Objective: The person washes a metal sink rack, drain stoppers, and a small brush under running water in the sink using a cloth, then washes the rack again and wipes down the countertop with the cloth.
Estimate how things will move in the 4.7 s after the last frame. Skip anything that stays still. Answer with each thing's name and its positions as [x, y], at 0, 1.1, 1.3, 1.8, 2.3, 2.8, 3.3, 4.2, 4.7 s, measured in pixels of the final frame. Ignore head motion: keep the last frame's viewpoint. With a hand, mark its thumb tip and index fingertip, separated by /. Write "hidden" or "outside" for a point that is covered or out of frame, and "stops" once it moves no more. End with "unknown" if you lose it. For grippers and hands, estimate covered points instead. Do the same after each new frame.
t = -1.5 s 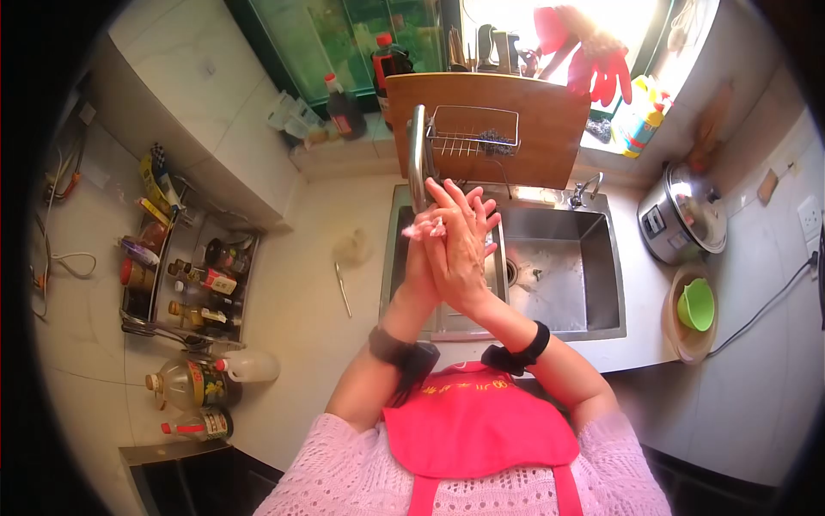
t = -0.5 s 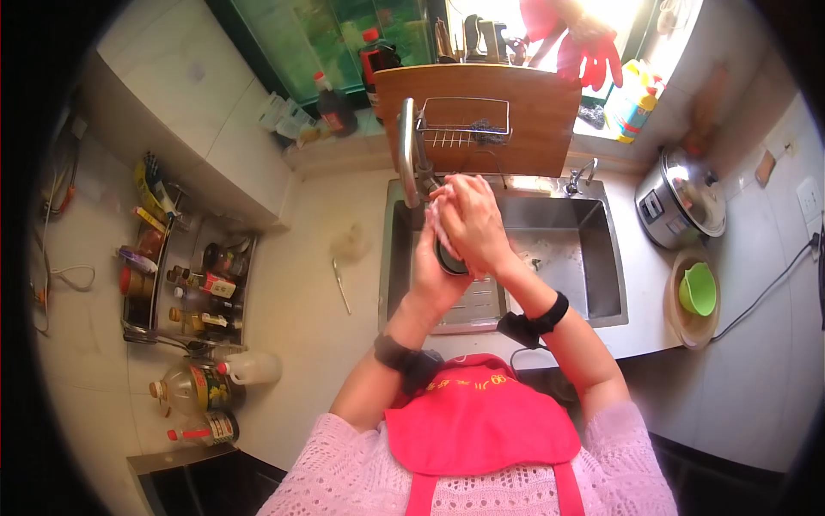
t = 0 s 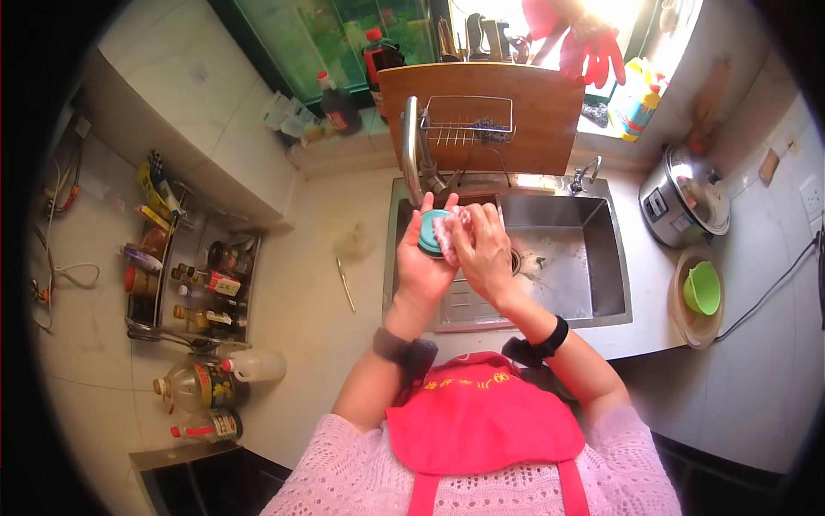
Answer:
round teal drain stopper: [434, 232] [446, 244] [453, 247] [440, 243] [330, 362] [256, 446] [232, 498] hidden hidden
pink and white cloth: [447, 235] [489, 216] [461, 209] [444, 277] [391, 342] [128, 504] hidden hidden hidden
left hand: [414, 212]/[436, 195] [400, 207]/[463, 209] [420, 212]/[469, 217] [401, 210]/[456, 210] [333, 334]/[297, 315] [261, 440]/[246, 432] [229, 496]/[232, 484] unknown
right hand: [454, 225]/[462, 220] [492, 201]/[498, 201] [466, 214]/[460, 215] [449, 300]/[442, 294] [368, 340]/[372, 331] unknown

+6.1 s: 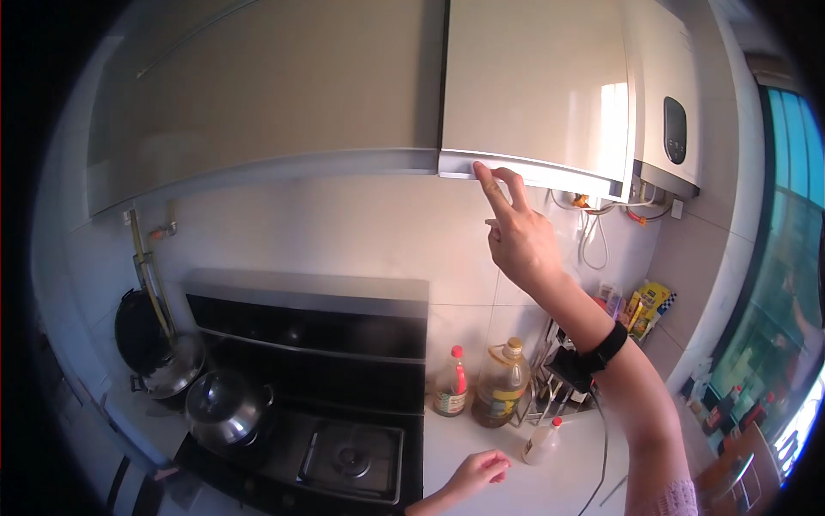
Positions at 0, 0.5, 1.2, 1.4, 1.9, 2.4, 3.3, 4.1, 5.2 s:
beige cabinet door: [536, 84] [555, 126] hidden hidden hidden hidden hidden hidden hidden
left hand: [506, 465]/[510, 467] [533, 496]/[534, 501] outside outside outside outside outside outside outside
right hand: [505, 227]/[485, 168] [503, 263]/[491, 213] outside unknown

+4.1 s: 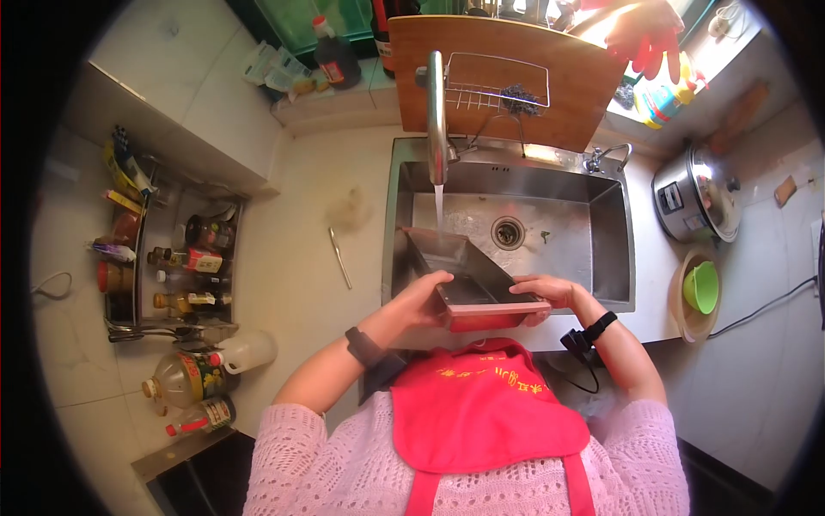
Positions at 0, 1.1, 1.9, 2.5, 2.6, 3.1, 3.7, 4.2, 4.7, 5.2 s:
pink and white cloth: [534, 316] [532, 259] [513, 260] [565, 284] [566, 282] [530, 270] [505, 256] [515, 247] [508, 272] [501, 263]
slotted metal sink rack: [469, 279] [474, 248] [509, 202] [486, 246] [487, 255] [479, 253] [462, 261] [471, 266] [470, 246] [491, 215]
left hand: [453, 277]/[458, 286] [436, 258]/[441, 252] [449, 248]/[448, 269] [450, 261]/[450, 252] [453, 263]/[451, 251] [461, 240]/[465, 238] [442, 262]/[443, 261] [451, 259]/[451, 259] [423, 244]/[425, 243] [419, 252]/[425, 254]
right hand: [514, 286]/[511, 292] [529, 214]/[528, 243] [531, 233]/[526, 246] [571, 242]/[550, 250] [579, 231]/[549, 246] [515, 224]/[515, 236] [467, 216]/[476, 229] [476, 206]/[501, 236] [506, 235]/[516, 235] [507, 230]/[523, 224]

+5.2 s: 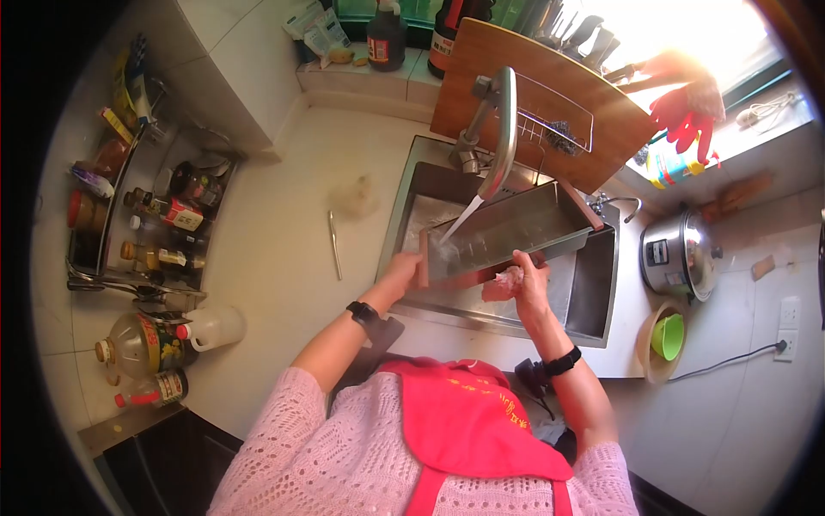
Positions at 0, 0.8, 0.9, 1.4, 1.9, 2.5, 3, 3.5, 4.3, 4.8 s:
pink and white cloth: [503, 284] [565, 311] [564, 313] [520, 297] [541, 292] [560, 307] [560, 310] [554, 309] [542, 288] [521, 216]
slotted metal sink rack: [505, 236] [569, 240] [565, 244] [490, 253] [465, 247] [460, 247] [465, 248] [434, 230] [438, 227] [425, 247]
left hand: [422, 256]/[426, 259] [459, 225]/[467, 238] [467, 220]/[480, 238] [431, 203]/[455, 214] [402, 196]/[431, 207] [408, 202]/[419, 212] [429, 203]/[432, 215] [366, 205]/[390, 206] [377, 226]/[387, 226] [350, 218]/[371, 219]
right hand: [517, 254]/[530, 251] [557, 303]/[589, 284] [553, 308]/[584, 286] [520, 297]/[529, 265] [548, 288]/[557, 272] [561, 306]/[569, 295] [560, 310]/[568, 302] [556, 307]/[562, 298] [552, 269]/[549, 264] [507, 183]/[506, 192]

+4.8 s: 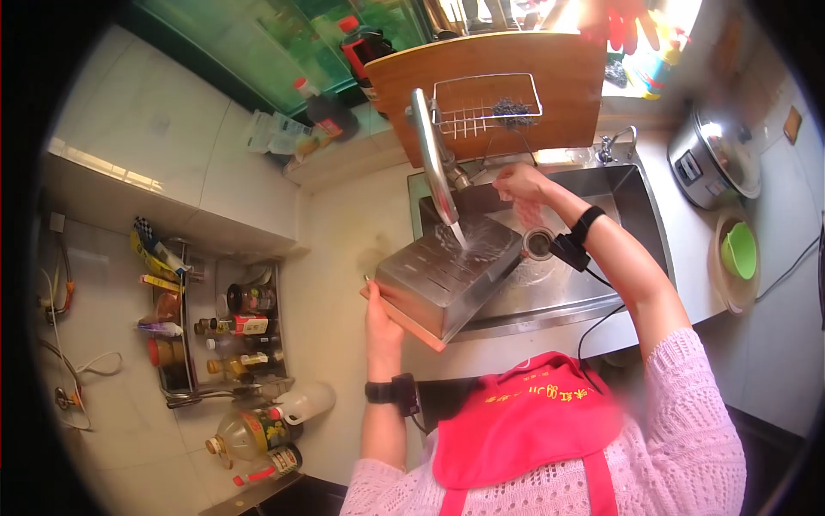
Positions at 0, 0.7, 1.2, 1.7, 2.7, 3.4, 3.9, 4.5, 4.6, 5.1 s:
pink and white cloth: [523, 206] hidden hidden hidden [738, 325] [694, 318] [674, 305] [675, 297] [675, 296] [676, 288]
slotted metal sink rack: [445, 277] [457, 270] [530, 263] [625, 224] [510, 214] [509, 221] [513, 218] [511, 223] [515, 223] [515, 217]
left hand: [368, 282]/[389, 274] [379, 264]/[399, 259] [444, 245]/[473, 247] [591, 258]/[570, 234] [497, 231]/[505, 226] [506, 246]/[500, 238] [502, 238]/[504, 234] [490, 252]/[499, 243] [495, 250]/[502, 240] [501, 237]/[511, 230]
right hand: [495, 183]/[500, 191] [507, 204]/[505, 198] [599, 286]/[609, 250] [649, 278]/[657, 258] [753, 339]/[754, 331] [699, 310]/[714, 300] [670, 304]/[685, 284] [520, 331]/[521, 320] [523, 316]/[524, 306] [689, 290]/[680, 279]

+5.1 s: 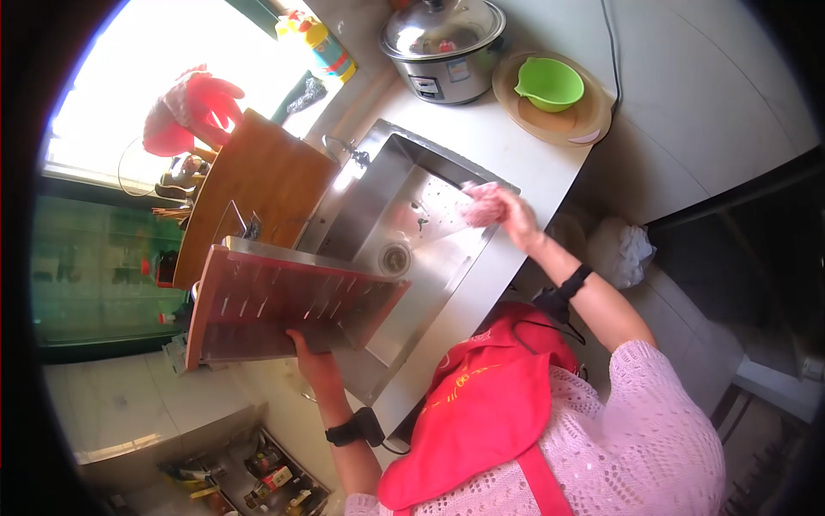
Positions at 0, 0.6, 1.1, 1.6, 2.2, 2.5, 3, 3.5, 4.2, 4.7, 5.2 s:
pink and white cloth: [483, 204] [485, 154] [400, 114] [365, 146] [378, 155] [374, 176] hidden hidden [461, 168] stops
slotted metal sink rack: [290, 307] [303, 287] [304, 314] [311, 300] [301, 290] [301, 312] [310, 344] [302, 325] [339, 248] [400, 255] [431, 212]
left hand: [286, 332]/[301, 313] [302, 313]/[307, 306] [306, 333]/[309, 330] [314, 318]/[316, 317] [301, 314]/[303, 310] [303, 336]/[305, 331] [313, 362]/[316, 358] [299, 348]/[304, 342] [333, 285]/[353, 278] [387, 279]/[405, 282] [410, 229]/[424, 238]
right hand: [497, 191]/[480, 192] [456, 159]/[482, 131] [377, 123]/[390, 95] [364, 160]/[347, 141] [380, 158]/[366, 147] [373, 179]/[363, 162] [337, 186]/[333, 168] [330, 217]/[316, 210] [466, 158]/[450, 158] [470, 151]/[449, 145] [475, 152]/[454, 148]

